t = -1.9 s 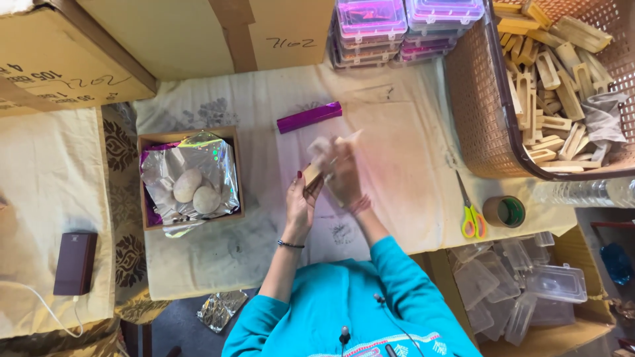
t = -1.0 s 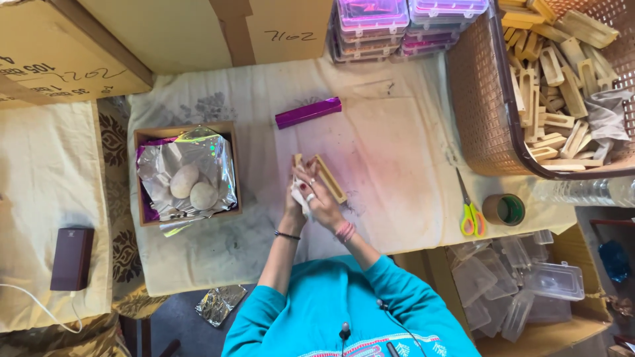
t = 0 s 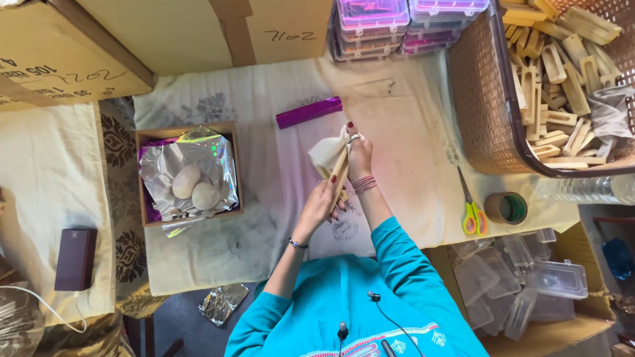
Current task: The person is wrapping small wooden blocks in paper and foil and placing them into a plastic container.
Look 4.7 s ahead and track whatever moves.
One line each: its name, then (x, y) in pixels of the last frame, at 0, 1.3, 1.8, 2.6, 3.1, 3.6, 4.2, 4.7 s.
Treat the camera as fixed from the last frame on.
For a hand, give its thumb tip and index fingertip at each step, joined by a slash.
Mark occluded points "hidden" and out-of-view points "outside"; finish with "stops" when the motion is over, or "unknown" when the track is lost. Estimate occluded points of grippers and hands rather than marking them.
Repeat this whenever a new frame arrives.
white wiping cloth: (328, 152) (367, 164) (330, 146) (328, 139) (334, 155) (338, 153) (342, 136) (316, 157)
slotted wooden block: (339, 175) (272, 171) stops
slotted wooden block: hidden (333, 186) (332, 178) (332, 178) (337, 182) (331, 182) (322, 172) (316, 169)
left hand: (331, 178)/(339, 192) (316, 178)/(329, 160) (338, 170)/(345, 171) (325, 171)/(338, 180) (327, 180)/(338, 190) (323, 176)/(329, 181) (309, 177)/(322, 174) (300, 176)/(318, 169)
right hand: (350, 127)/(341, 134) (390, 167)/(385, 156) (343, 173)/(342, 153) (350, 127)/(336, 126) (365, 146)/(345, 140) (352, 148)/(355, 140) (330, 159)/(327, 146) (326, 180)/(322, 161)

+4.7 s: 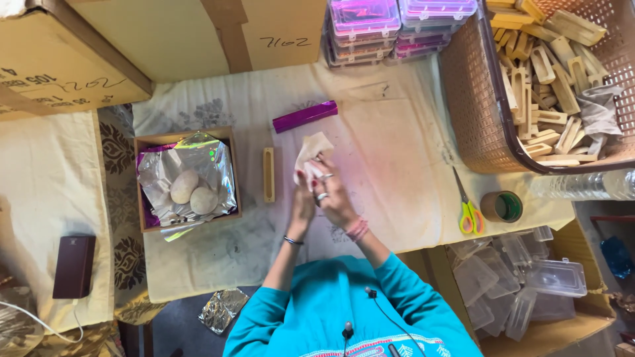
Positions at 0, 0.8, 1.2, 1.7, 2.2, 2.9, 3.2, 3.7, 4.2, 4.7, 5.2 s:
white wiping cloth: (313, 156) (329, 194) (385, 175) (403, 180) stops
slotted wooden block: (269, 175) (269, 175) (269, 161) (303, 174) (309, 170) (312, 172) (311, 172) hidden hidden hidden hidden
slotted wooden block: (314, 169) (307, 166) (277, 158) (309, 182) (323, 187) (314, 170) (313, 170) (325, 167) stops
purple and silver foil sheet: (189, 175) (189, 175) (189, 175) (189, 175) (189, 175) (189, 175) (189, 175) (189, 175) (195, 166) (188, 162) (197, 160)
left hand: (296, 175)/(315, 169) (307, 176)/(305, 179) (277, 170)/(263, 168) (295, 187)/(301, 168) (287, 185)/(285, 173) (299, 182)/(295, 168) (296, 180)/(293, 168) (239, 178)/(231, 171) (221, 162)/(223, 164) (213, 174)/(216, 173) (214, 169)/(216, 169)
right hand: (322, 179)/(318, 161) (334, 197)/(332, 183) (380, 180)/(397, 161) (318, 187)/(315, 171) (337, 191)/(334, 180) (331, 171)/(318, 161) (329, 172)/(318, 160) (313, 186)/(315, 164) (291, 188)/(286, 176) (221, 175)/(215, 150) (234, 172)/(238, 167)

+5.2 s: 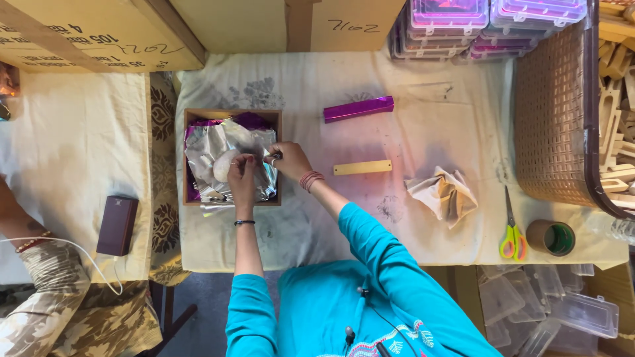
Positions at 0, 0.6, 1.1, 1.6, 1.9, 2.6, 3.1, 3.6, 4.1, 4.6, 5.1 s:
slotted wooden block: hidden hidden hidden hidden hidden hidden hidden hidden (386, 150) (354, 184) hidden
slotted wooden block: (362, 168) (362, 168) (362, 168) (362, 168) (362, 168) (362, 168) (362, 168) (351, 170) (379, 148) (355, 178) (345, 185)
purple and silver foil sheet: (238, 151) (245, 153) (240, 153) (246, 156) (256, 156) (338, 176) (361, 231) (346, 227) (353, 191) (353, 179) (346, 181)
left hand: (250, 157)/(252, 156) (234, 166)/(236, 167) (246, 166)/(235, 167) (234, 170)/(227, 158) (257, 188)/(237, 160) (261, 166)/(234, 136) (347, 207)/(344, 180) (334, 213)/(330, 201) (370, 193)/(356, 160) (341, 191)/(325, 164) (328, 208)/(317, 214)
right hand: (269, 163)/(275, 158) (276, 155)/(281, 147) (264, 171)/(263, 166) (274, 165)/(274, 161) (283, 158)/(280, 155) (375, 150)/(370, 152) (376, 185)/(371, 186) (369, 178)/(365, 156) (378, 175)/(380, 159) (368, 196)/(371, 180) (360, 196)/(355, 181)

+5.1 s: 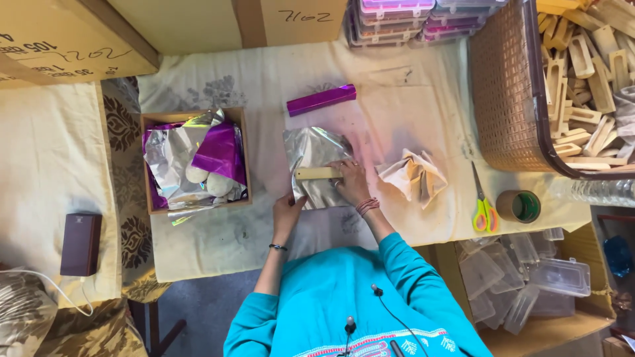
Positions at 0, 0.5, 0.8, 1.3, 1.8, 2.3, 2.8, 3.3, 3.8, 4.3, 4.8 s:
left hand: (305, 197)/(296, 204) (307, 197)/(300, 209) (304, 198)/(297, 210) (303, 209)/(298, 186) (299, 178)/(296, 175) (323, 216)/(323, 197) (318, 183)/(317, 179) (304, 169)/(299, 164) (298, 166)/(292, 165) (304, 167)/(284, 156) (326, 186)/(324, 169)
right hand: (335, 180)/(328, 166) (333, 181)/(326, 168) (333, 182)/(325, 167) (331, 183)/(326, 166) (341, 189)/(343, 171) (343, 179)/(347, 165) (341, 187)/(340, 174) (341, 165)/(343, 161) (343, 167)/(346, 160) (343, 167)/(347, 157) (341, 166)/(343, 154)

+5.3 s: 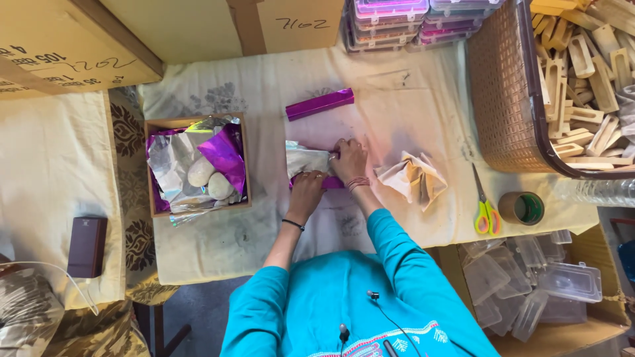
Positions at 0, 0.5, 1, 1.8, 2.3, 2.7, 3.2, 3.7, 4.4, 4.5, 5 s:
purple and silver foil sheet: (315, 167) (318, 169) (324, 170) (319, 178) (321, 180) (324, 179) (321, 186) (324, 191) (326, 194) (329, 190) (327, 179)
left hand: (325, 192)/(325, 177) (326, 191)/(327, 174) (325, 190)/(324, 174) (320, 191)/(312, 181) (316, 190)/(310, 179) (317, 192)/(307, 185) (313, 193)/(303, 185) (313, 189)/(316, 181) (310, 194)/(318, 186) (310, 193)/(321, 184) (314, 181)/(321, 171)
right hand: (331, 156)/(340, 143) (334, 165)/(346, 143) (355, 160)/(352, 155) (342, 184)/(339, 170) (337, 185)/(337, 173) (347, 177)/(343, 172) (340, 196)/(341, 187) (345, 198)/(342, 191) (344, 198)/(343, 189) (344, 194)/(343, 184) (350, 190)/(344, 177)

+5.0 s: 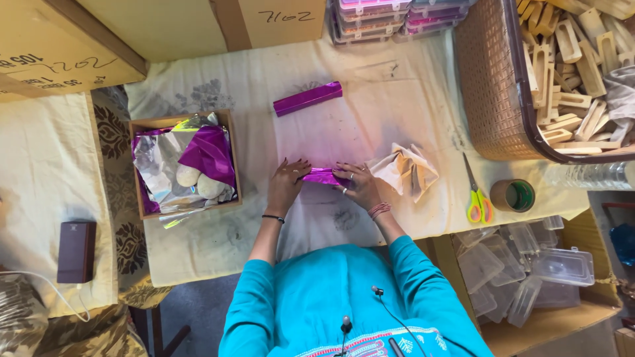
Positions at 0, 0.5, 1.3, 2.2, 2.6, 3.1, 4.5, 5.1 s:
purple and silver foil sheet: (317, 176) (317, 177) (315, 175) (315, 174) (319, 173) (318, 165) (310, 119) (310, 119)
clear plastic container: hidden hidden hidden hidden hidden (493, 270) (361, 158) (326, 176)
left hand: (305, 177)/(311, 168) (304, 184)/(309, 172) (306, 179)/(305, 169) (304, 183)/(305, 170) (305, 180)/(305, 170) (305, 177)/(304, 165) (321, 148)/(303, 141) (324, 176)/(288, 166)
right hand: (341, 186)/(334, 172) (340, 184)/(334, 171) (336, 180)/(336, 167) (337, 180)/(329, 168) (355, 194)/(347, 184) (480, 272)/(467, 291) (377, 170)/(375, 160) (357, 185)/(355, 174)

